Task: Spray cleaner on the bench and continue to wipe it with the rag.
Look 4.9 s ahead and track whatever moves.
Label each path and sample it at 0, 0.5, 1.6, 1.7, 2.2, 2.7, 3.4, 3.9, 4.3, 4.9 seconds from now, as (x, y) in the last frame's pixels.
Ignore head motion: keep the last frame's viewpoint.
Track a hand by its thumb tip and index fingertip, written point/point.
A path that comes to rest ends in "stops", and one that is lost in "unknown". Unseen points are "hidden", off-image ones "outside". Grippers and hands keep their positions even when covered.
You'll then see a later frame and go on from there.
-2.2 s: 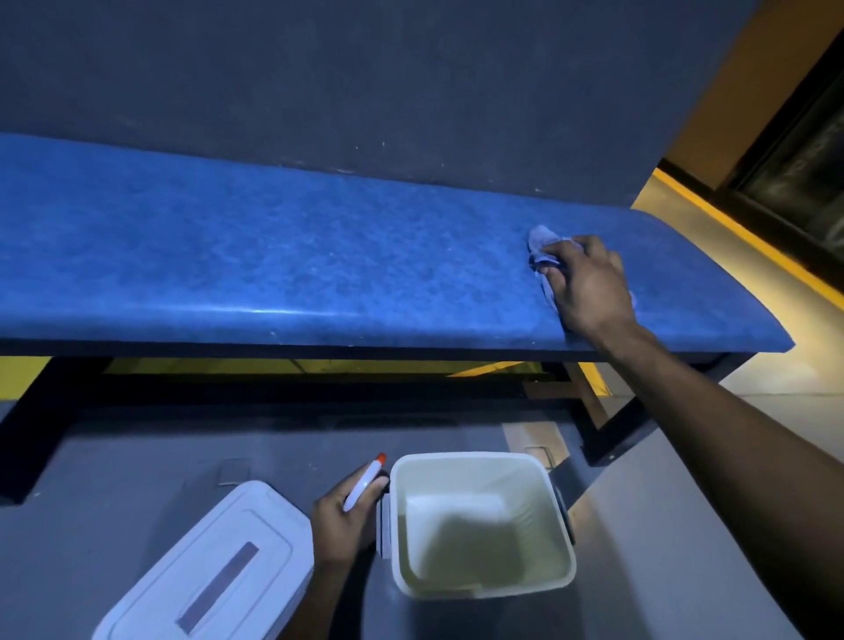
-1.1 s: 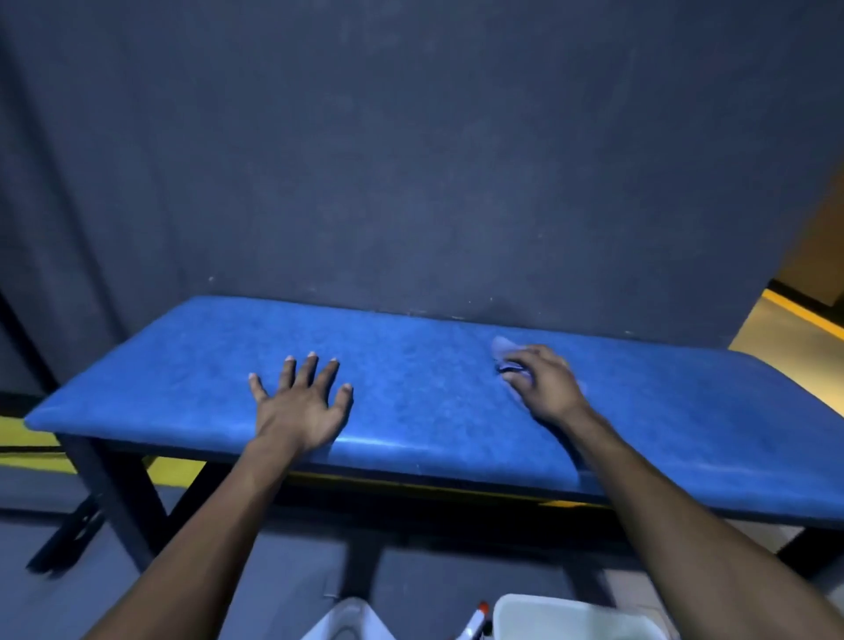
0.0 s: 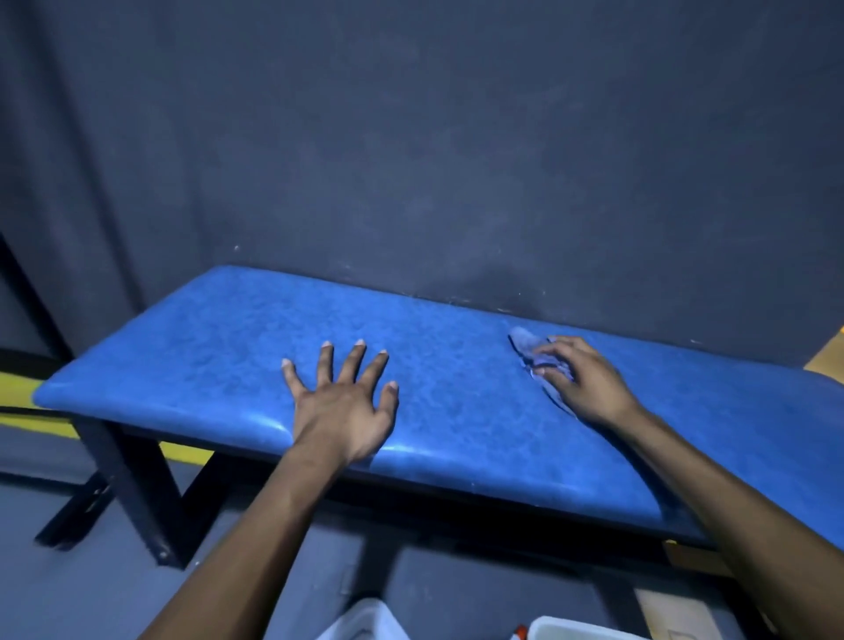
light blue rag: (543, 362) (547, 387) (535, 385) (527, 342) (545, 339) (735, 448) (724, 436) (669, 404) (730, 373) (708, 367)
left hand: (391, 380)/(381, 344) (388, 377)/(378, 343) (387, 377)/(378, 343) (387, 378)/(378, 344) (392, 380)/(382, 346) (504, 406)/(483, 367) (600, 422)/(580, 378) stops
right hand: (538, 370)/(530, 356) (544, 405)/(540, 389) (543, 398)/(535, 386) (527, 352)/(521, 342) (540, 355)/(536, 343) (731, 453)/(717, 427) (733, 451)/(712, 422) (675, 424)/(663, 397) (714, 382)/(714, 366) (700, 380)/(697, 367)

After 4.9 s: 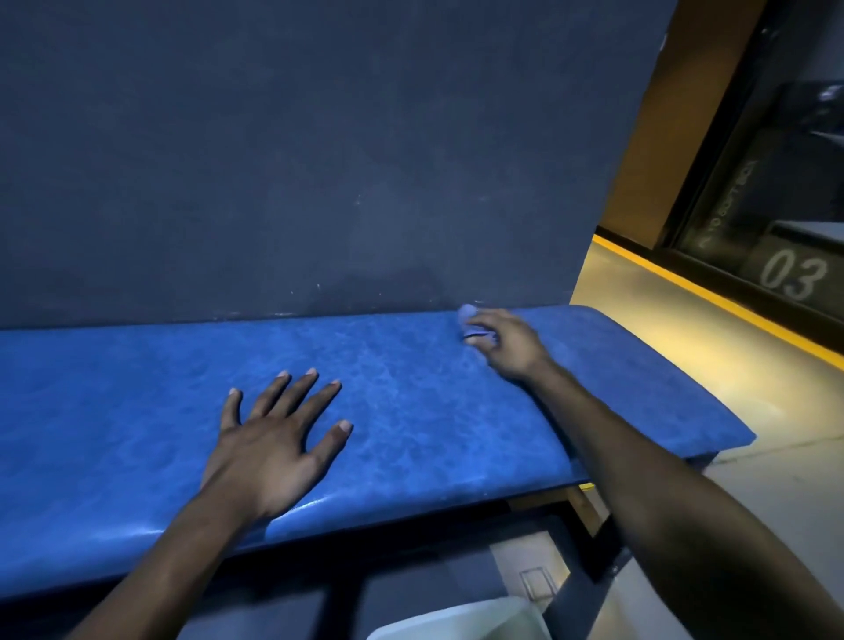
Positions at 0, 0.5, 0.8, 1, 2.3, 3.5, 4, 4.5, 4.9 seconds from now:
light blue rag: (475, 326) (535, 327) (450, 378) (394, 336) (229, 415) (313, 365) (116, 470) outside (38, 404)
left hand: (341, 418)/(335, 374) (341, 419)/(333, 373) (343, 420)/(331, 373) (343, 418)/(332, 373) (55, 455)/(49, 403) (58, 451)/(51, 403) outside outside outside
right hand: (469, 340)/(469, 327) (531, 336)/(529, 325) (458, 390)/(443, 375) (394, 353)/(389, 341) (229, 430)/(229, 417) (307, 377)/(304, 367) (111, 479)/(96, 466) outside (50, 414)/(31, 404)

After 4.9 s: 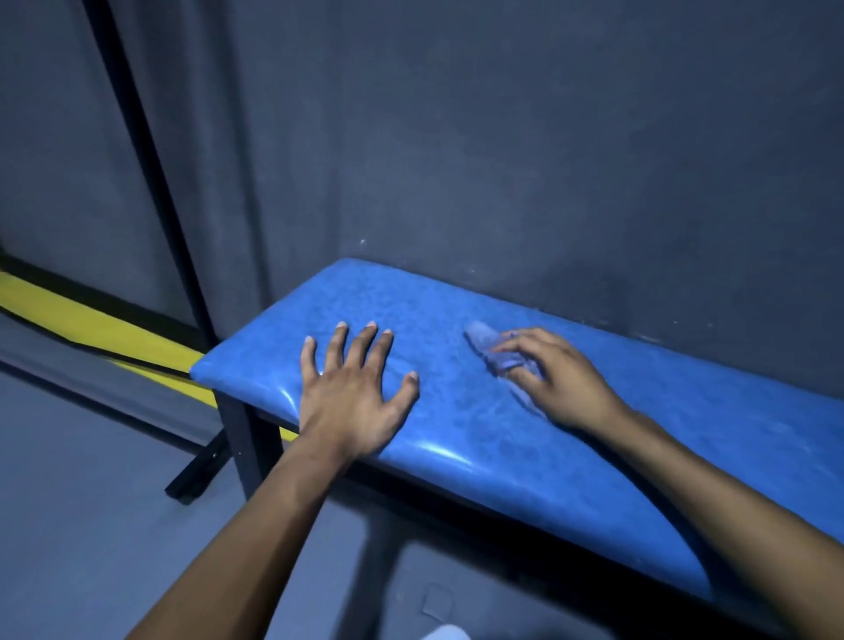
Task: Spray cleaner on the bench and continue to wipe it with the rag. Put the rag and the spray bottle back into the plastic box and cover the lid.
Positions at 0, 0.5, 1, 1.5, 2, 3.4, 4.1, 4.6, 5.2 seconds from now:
light blue rag: (501, 359) (490, 383) (466, 394) (455, 366) (577, 345) (651, 431) outside outside outside
left hand: (411, 372)/(386, 327) (407, 373)/(385, 327) (405, 372)/(386, 327) (405, 372)/(386, 328) (416, 379)/(414, 342) (571, 458)/(559, 408) (569, 458)/(556, 414) (577, 470)/(566, 429) outside
right hand: (507, 370)/(496, 357) (494, 397)/(486, 381) (477, 412)/(464, 393) (465, 385)/(454, 367) (574, 365)/(572, 355) (684, 475)/(669, 442) outside outside outside

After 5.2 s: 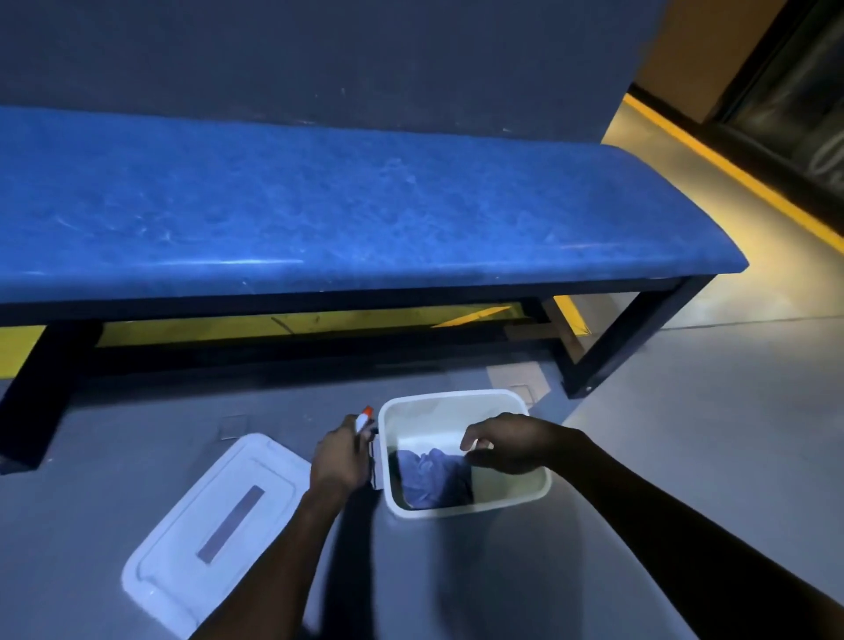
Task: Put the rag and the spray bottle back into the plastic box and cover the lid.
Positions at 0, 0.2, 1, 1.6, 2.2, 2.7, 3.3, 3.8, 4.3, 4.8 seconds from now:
pink spray bottle with white and red trigger: (359, 438) (340, 450) (472, 464) (440, 444) (440, 444) (440, 444) hidden hidden hidden hidden
white plastic lid with gray handle: (227, 529) (227, 529) (227, 529) (225, 532) (220, 532) (420, 401) (472, 440) (463, 450) stops
left hand: (369, 429)/(365, 424) (338, 421)/(338, 415) (449, 434)/(453, 435) (246, 530)/(228, 529) (240, 513)/(217, 536) (418, 398)/(417, 375) (380, 451)/(374, 449) (372, 462)/(367, 449) (372, 462)/(371, 449) (392, 453)/(385, 444)
right hand: (469, 452)/(466, 448) (471, 452)/(468, 447) (501, 436)/(504, 430) (462, 445)/(464, 437) (469, 457)/(473, 447) (494, 358)/(485, 356) (533, 414)/(536, 410) (521, 425)/(524, 411) (518, 455)/(524, 438) (513, 433)/(531, 422)

